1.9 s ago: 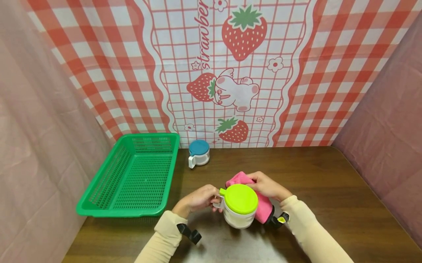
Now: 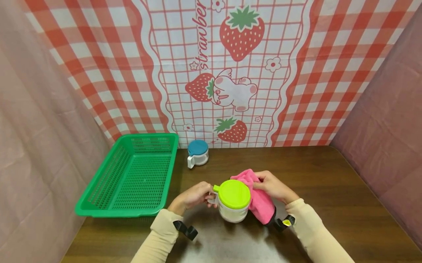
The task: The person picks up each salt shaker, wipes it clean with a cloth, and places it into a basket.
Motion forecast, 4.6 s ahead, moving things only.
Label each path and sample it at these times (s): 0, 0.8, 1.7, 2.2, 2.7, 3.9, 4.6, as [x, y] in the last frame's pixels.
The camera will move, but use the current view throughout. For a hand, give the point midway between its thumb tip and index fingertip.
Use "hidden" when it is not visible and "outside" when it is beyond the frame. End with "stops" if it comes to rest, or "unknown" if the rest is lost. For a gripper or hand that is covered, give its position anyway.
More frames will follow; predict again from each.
salt shaker with lime green lid: [233, 200] [239, 210] [236, 197] [236, 192] [234, 185] [225, 174] [223, 171]
pink cloth: [258, 197] [259, 205] [258, 197] [258, 193] [257, 189] [251, 184] [248, 183]
left hand: [216, 193] [220, 199] [217, 191] [216, 188] [216, 184] [212, 179] [214, 178]
right hand: [251, 185] [237, 189] [250, 183] [253, 178] [254, 174] [251, 169] [249, 169]

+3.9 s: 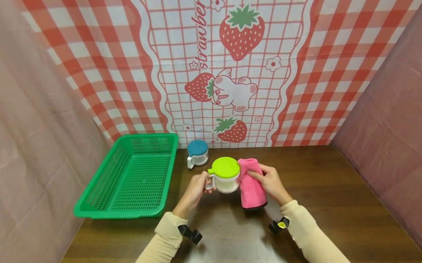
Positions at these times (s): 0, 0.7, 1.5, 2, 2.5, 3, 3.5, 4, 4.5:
salt shaker with lime green lid: [226, 175] [223, 172] [219, 169] [218, 168] [220, 170] [222, 173] [224, 175] [226, 178] [229, 182]
pink cloth: [251, 184] [248, 184] [242, 191] [241, 196] [247, 195] [251, 190] [256, 183] [258, 179] [252, 167]
left hand: [212, 180] [214, 179] [214, 178] [212, 177] [212, 179] [213, 181] [214, 182] [215, 184] [218, 187]
right hand: [251, 169] [249, 169] [241, 175] [238, 179] [244, 177] [249, 172] [255, 166] [254, 162] [250, 160]

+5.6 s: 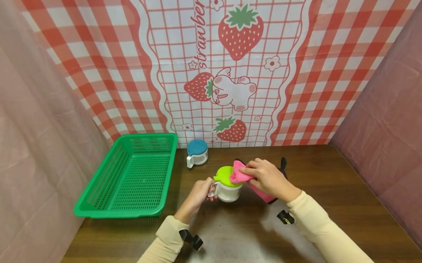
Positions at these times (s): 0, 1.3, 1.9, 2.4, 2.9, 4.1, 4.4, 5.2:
salt shaker with lime green lid: [228, 184] [229, 190] [232, 194] [234, 196] [234, 192] [230, 187] stops
pink cloth: [253, 183] [247, 183] [246, 183] [253, 186] [257, 185] [261, 187] [261, 187] [256, 191]
left hand: [216, 186] [220, 190] [223, 193] [223, 196] [222, 192] [218, 188] stops

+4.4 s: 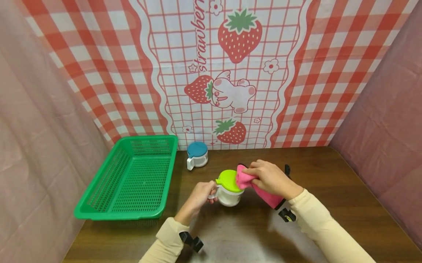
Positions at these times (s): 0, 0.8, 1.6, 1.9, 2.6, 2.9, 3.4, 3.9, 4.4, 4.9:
salt shaker with lime green lid: [229, 188] [228, 190] [230, 196] [231, 198] [234, 199] [235, 200] [232, 195] [229, 192] stops
pink cloth: [260, 188] [256, 192] [251, 192] [251, 193] [253, 193] [254, 192] [260, 193] [265, 197] [263, 197] [258, 197]
left hand: [218, 189] [219, 190] [221, 194] [222, 195] [224, 198] [222, 199] [220, 196] stops
right hand: [249, 176] [243, 181] [238, 182] [238, 182] [238, 180] [242, 177] [248, 179] [251, 180] [249, 183] [245, 184]

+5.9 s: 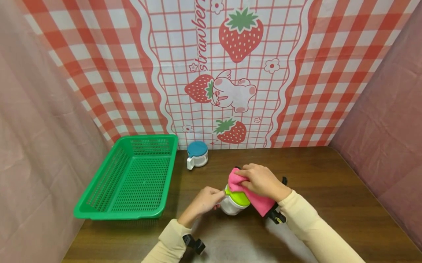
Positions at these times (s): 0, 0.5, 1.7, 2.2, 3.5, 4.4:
salt shaker with lime green lid: [235, 199] [235, 198] [229, 187] [227, 184] [225, 179] [223, 177]
pink cloth: [255, 195] [259, 191] [261, 192] [260, 192] [261, 193] [264, 195]
left hand: [225, 198] [224, 198] [218, 191] [217, 189] [215, 188] [212, 186]
right hand: [241, 178] [247, 176] [251, 174] [251, 174] [254, 176] [256, 178]

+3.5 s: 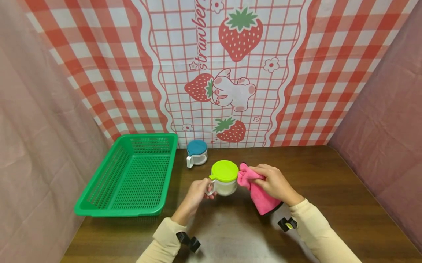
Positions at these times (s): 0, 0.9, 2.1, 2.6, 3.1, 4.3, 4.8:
salt shaker with lime green lid: [224, 178] [223, 175] [211, 155] [200, 145] [187, 137] [163, 133] [157, 134]
pink cloth: [260, 191] [263, 193] [264, 192] [265, 192] [265, 192] [268, 194] [269, 194]
left hand: [214, 186] [211, 184] [200, 164] [189, 154] [177, 146] [156, 142] [150, 142]

